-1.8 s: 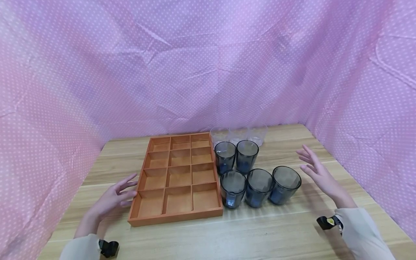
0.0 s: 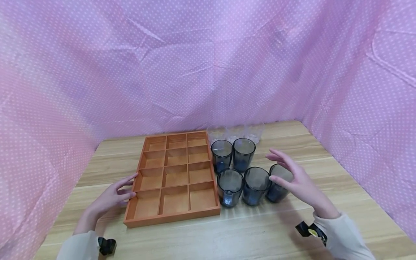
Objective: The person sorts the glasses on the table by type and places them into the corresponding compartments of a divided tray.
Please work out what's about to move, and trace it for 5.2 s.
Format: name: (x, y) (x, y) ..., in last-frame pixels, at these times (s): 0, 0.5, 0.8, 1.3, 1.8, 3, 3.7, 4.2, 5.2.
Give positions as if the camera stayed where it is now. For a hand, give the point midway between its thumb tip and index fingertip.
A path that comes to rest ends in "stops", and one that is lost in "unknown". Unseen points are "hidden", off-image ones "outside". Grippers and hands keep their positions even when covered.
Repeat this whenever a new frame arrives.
smoky gray glass: (230, 187) (230, 187) (230, 187) (230, 187) (230, 187) (229, 185) (222, 180) (196, 180) (150, 184)
right hand: (270, 165) (256, 171) (248, 174) (237, 179) (233, 180) (229, 178) (219, 176) (192, 176) (144, 180)

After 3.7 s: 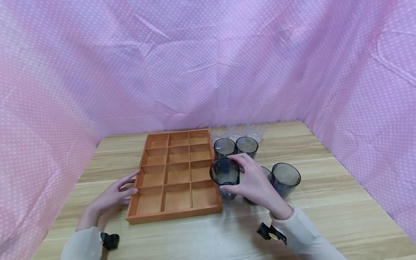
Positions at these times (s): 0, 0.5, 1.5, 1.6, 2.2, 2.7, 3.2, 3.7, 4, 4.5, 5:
smoky gray glass: (225, 178) (199, 178) (153, 181) (152, 181) (143, 186) (144, 189) (144, 192) stops
right hand: (222, 174) (195, 173) (148, 176) (146, 177) (137, 183) (138, 183) (137, 187) (135, 188) (137, 189) (147, 183) (163, 181)

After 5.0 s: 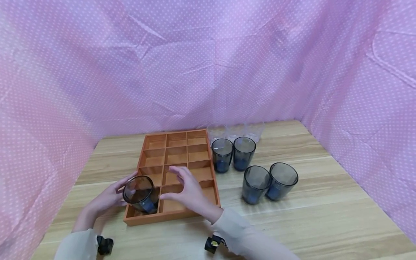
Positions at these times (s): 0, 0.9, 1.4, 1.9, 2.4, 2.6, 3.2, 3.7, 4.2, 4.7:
smoky gray glass: (255, 184) (255, 184) (255, 184) (255, 184) (255, 184) (255, 184) (257, 185) (250, 184) (240, 183) (239, 182)
right hand: (161, 183) (188, 177) (212, 166) (230, 163) (241, 170) (247, 174) (255, 179) (246, 178) (237, 176) (239, 176)

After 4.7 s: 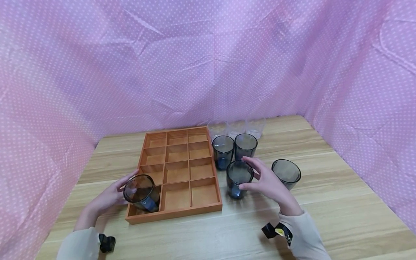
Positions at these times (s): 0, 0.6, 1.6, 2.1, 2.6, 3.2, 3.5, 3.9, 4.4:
smoky gray glass: (239, 179) (239, 179) (227, 169) (203, 168) (184, 175) (179, 182) (178, 185) (174, 187) (173, 189)
left hand: (132, 181) (132, 182) (132, 180) (131, 180) (131, 180) (131, 175) (131, 171) (132, 168) (134, 167)
right hand: (239, 173) (240, 174) (227, 162) (203, 162) (184, 171) (178, 178) (176, 181) (172, 184) (170, 186)

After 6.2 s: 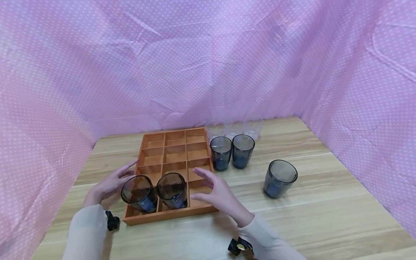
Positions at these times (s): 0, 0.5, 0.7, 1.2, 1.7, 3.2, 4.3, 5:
smoky gray glass: (280, 178) (280, 178) (280, 178) (280, 178) (280, 178) (280, 179) (250, 176) (221, 172)
right hand: (189, 183) (207, 178) (215, 176) (230, 173) (255, 171) (284, 175) (253, 171) (223, 167)

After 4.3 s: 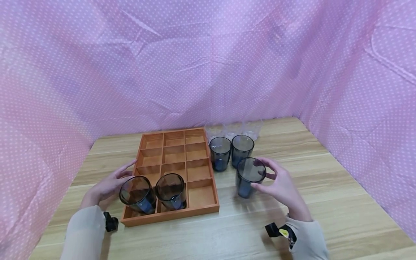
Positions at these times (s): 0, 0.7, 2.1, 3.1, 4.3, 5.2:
smoky gray glass: (250, 177) (220, 173) (202, 184) stops
right hand: (253, 172) (222, 168) (202, 179) (222, 154) (220, 146) (218, 147)

